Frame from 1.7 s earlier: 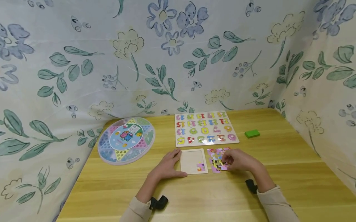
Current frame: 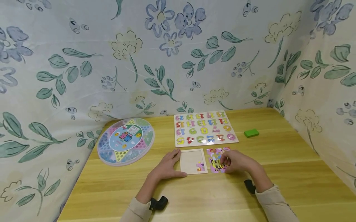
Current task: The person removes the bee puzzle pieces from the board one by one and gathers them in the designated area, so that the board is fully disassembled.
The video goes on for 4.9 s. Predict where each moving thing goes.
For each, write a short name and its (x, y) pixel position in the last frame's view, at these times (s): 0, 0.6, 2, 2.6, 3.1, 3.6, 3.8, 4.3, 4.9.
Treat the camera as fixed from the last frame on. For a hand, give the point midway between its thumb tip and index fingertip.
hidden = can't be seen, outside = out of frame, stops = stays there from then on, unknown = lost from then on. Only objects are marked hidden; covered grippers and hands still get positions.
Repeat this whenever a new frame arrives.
right hand: (227, 169) (220, 169) (204, 168) (204, 166) (206, 165) (200, 164) (199, 165) stops

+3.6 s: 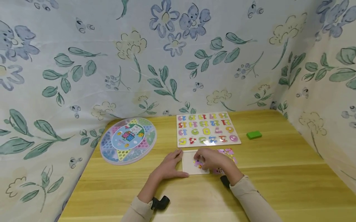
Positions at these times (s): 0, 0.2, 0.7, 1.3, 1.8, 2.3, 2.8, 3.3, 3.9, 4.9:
pink bee puzzle corner piece with orange markings: (199, 164) (198, 164) (199, 165) (199, 164) (200, 164) (201, 163) (211, 163) (225, 161) (234, 164) (239, 171)
right hand: (202, 165) (201, 165) (202, 169) (201, 167) (202, 167) (204, 166) (213, 166) (226, 167) (237, 169) (242, 168)

